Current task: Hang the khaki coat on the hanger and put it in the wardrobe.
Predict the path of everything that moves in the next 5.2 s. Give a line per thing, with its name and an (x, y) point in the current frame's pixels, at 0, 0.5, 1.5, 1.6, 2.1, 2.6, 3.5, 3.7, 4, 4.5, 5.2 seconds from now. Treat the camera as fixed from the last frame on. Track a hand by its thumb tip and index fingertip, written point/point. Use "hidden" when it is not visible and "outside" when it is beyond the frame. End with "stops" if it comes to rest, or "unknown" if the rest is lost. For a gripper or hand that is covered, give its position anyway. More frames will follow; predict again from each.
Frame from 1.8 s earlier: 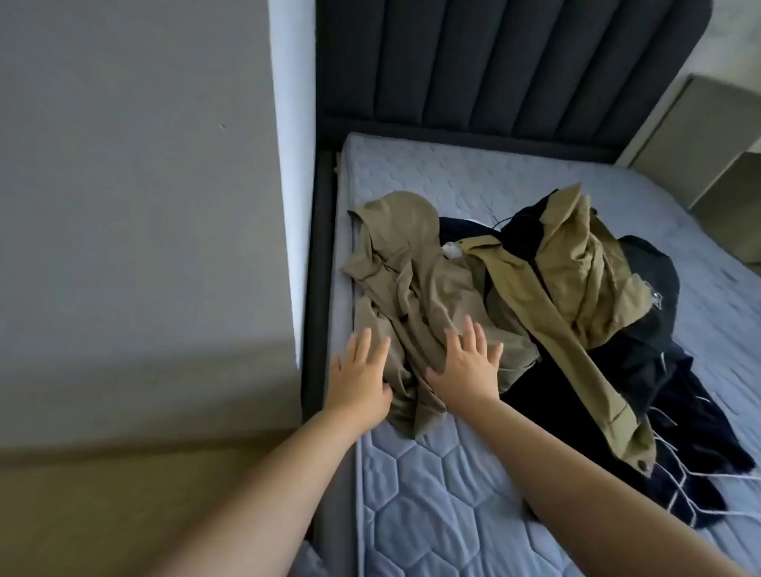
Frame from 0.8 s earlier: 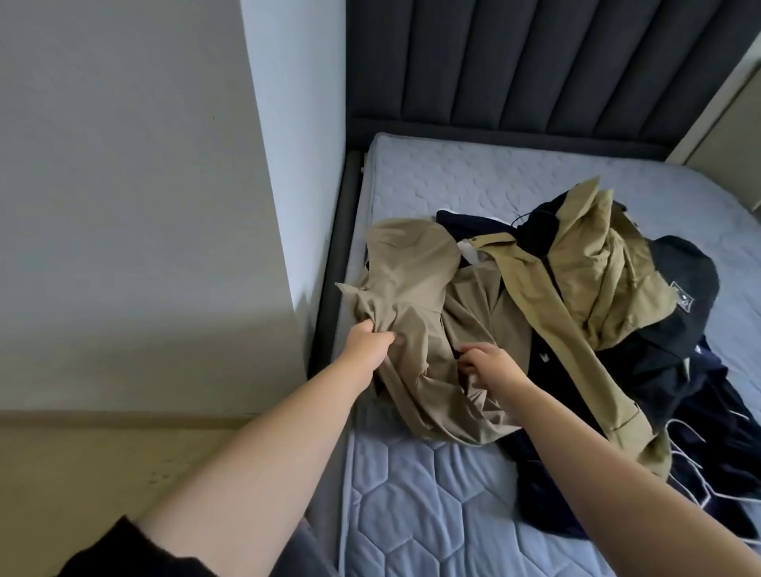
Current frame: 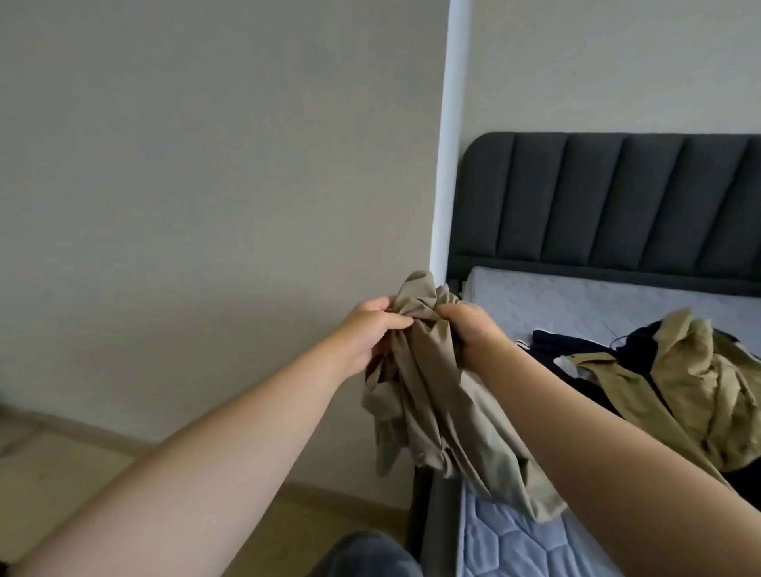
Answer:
khaki zip-up coat: (446, 399) (230, 355) (201, 388) (202, 390) (115, 391) (178, 422) (215, 440) (179, 441) (71, 490) (147, 454) (205, 455)
left hand: (410, 322)/(419, 308) (164, 262)/(171, 262) outside/(28, 212) (11, 203)/(36, 203) (24, 152)/(62, 149) outside/(26, 242) (67, 269)/(96, 277) outside/(30, 255) outside/(54, 259) outside/(1, 239) (82, 277)/(87, 288)
right hand: (428, 318)/(419, 312) (224, 215)/(204, 196) (214, 241)/(216, 244) (203, 246)/(193, 254) (118, 286)/(160, 244) (220, 250)/(203, 260) (248, 305)/(239, 306) (292, 293)/(281, 296) (209, 325)/(213, 317) (200, 321)/(194, 325) (219, 287)/(213, 284)

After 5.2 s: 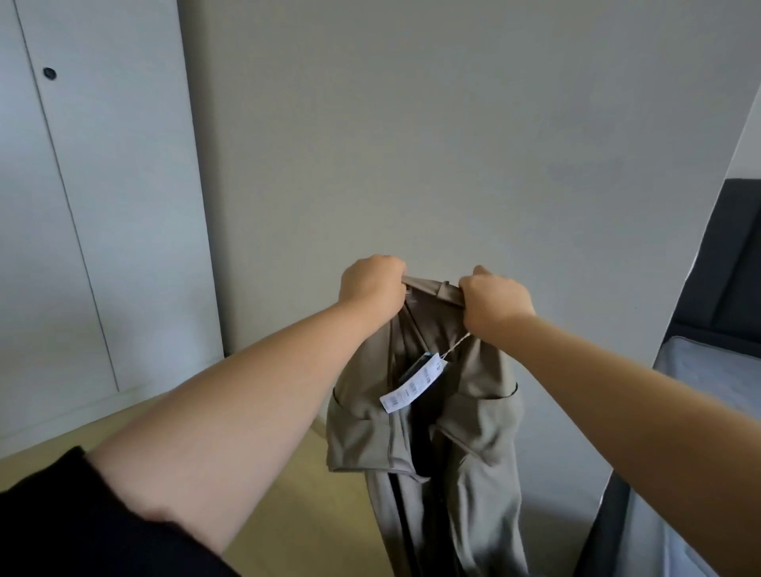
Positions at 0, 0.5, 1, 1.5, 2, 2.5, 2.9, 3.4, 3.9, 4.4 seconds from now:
khaki zip-up coat: (434, 440) (397, 452) (379, 440) (396, 442) (416, 445) (421, 430) (416, 424) (424, 431) (438, 425) (436, 381)
left hand: (390, 276)/(392, 285) (387, 274)/(411, 271) (395, 270)/(427, 260) (373, 274)/(393, 272) (367, 284)/(349, 281) (388, 235)/(391, 245) (385, 240)/(378, 252) (398, 253)/(385, 261) (362, 260)/(369, 259) (374, 259)/(380, 269)
right hand: (476, 302)/(468, 299) (433, 323)/(446, 335) (417, 358)/(421, 353) (475, 314)/(482, 309) (498, 296)/(488, 294) (516, 305)/(513, 299) (510, 297)/(511, 297) (488, 302)/(497, 308) (541, 271)/(540, 279) (511, 276)/(500, 288)

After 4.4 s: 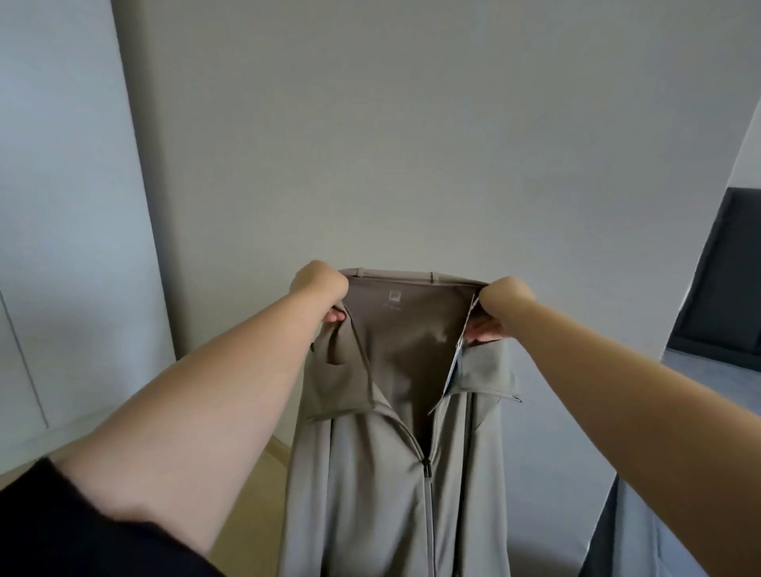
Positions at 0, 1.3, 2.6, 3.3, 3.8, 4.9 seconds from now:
khaki zip-up coat: (402, 440) outside outside outside outside outside
left hand: (327, 289)/(334, 303) outside (745, 412)/(726, 387) outside outside outside

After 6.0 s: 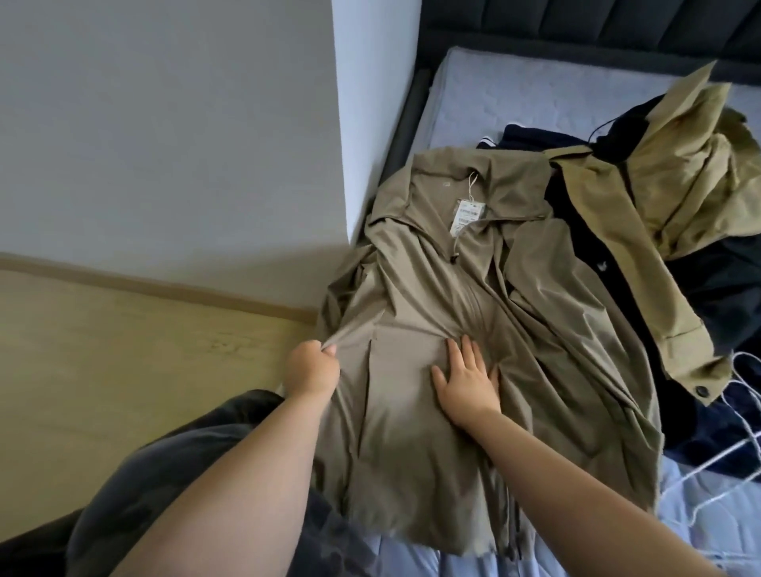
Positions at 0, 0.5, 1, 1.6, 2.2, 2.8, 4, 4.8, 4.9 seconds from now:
left hand: (325, 343)/(324, 365) (240, 305)/(239, 309) (321, 365)/(315, 348) (472, 408)/(467, 380) (525, 540)/(495, 455) (458, 410)/(481, 416) (465, 397)/(477, 410) (499, 463)/(512, 463) (488, 457)/(506, 453)
right hand: (434, 362)/(452, 336) (425, 361)/(445, 334) (432, 366)/(447, 335) (525, 392)/(521, 391) (554, 477)/(539, 461) (554, 417)/(558, 427) (541, 461)/(526, 458) (542, 457)/(549, 454) (576, 476)/(573, 470)

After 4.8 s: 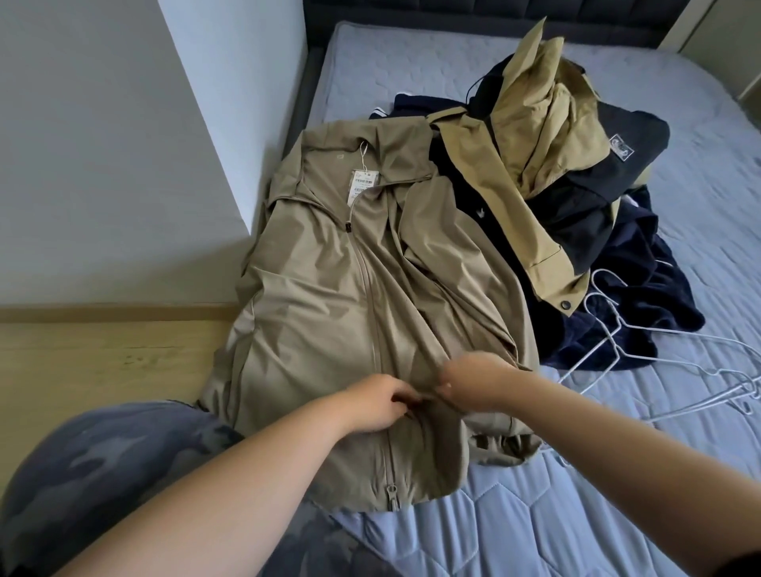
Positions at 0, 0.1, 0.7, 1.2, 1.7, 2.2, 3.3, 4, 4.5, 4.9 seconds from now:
khaki zip-up coat: (371, 309) (372, 311) (374, 315) (374, 315) (374, 315) (374, 315) (359, 281) (361, 280) (368, 292) (355, 298)
white wire hanger: (628, 359) (628, 359) (628, 359) (633, 363) (518, 231) (395, 261) (413, 256) (414, 259) (407, 249) (412, 187)
left hand: (405, 402)/(419, 400) (396, 399)/(414, 393) (447, 395)/(456, 355) (447, 390)/(453, 351) (404, 381)/(409, 344) (320, 299)/(316, 279) (305, 218)/(298, 200) (291, 204)/(285, 208) (262, 192)/(269, 205) (226, 164)/(237, 169)
right hand: (441, 388)/(450, 385) (473, 398)/(473, 394) (571, 359)/(604, 346) (589, 371)/(590, 367) (518, 278)/(509, 267) (437, 246)/(429, 237) (421, 242)/(430, 239) (422, 245)/(428, 242) (410, 212)/(418, 226) (439, 162)/(435, 181)

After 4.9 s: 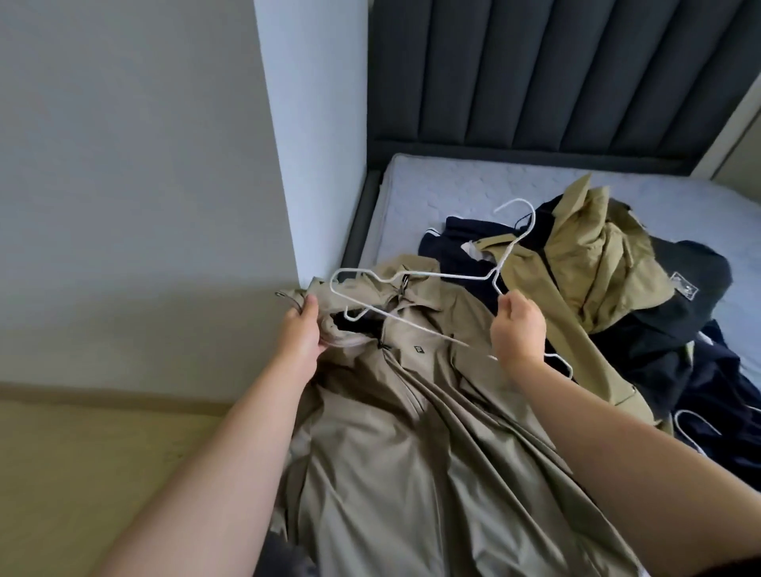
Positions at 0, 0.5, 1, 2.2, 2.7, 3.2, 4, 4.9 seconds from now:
khaki zip-up coat: (416, 428) (426, 447) (399, 410) (384, 473) (397, 471) (353, 427) outside outside
white wire hanger: (470, 309) (456, 318) (444, 276) (319, 343) (281, 354) (268, 286) hidden hidden
left hand: (311, 294)/(318, 297) (354, 251)/(367, 273) (343, 326)/(334, 307) (269, 331)/(262, 341) (228, 354)/(226, 365) (229, 296)/(239, 299) unknown
right hand: (507, 301)/(504, 320) (484, 301)/(493, 318) (462, 267)/(471, 291) (429, 377)/(432, 384) (462, 326)/(460, 325) (306, 245)/(309, 243) unknown

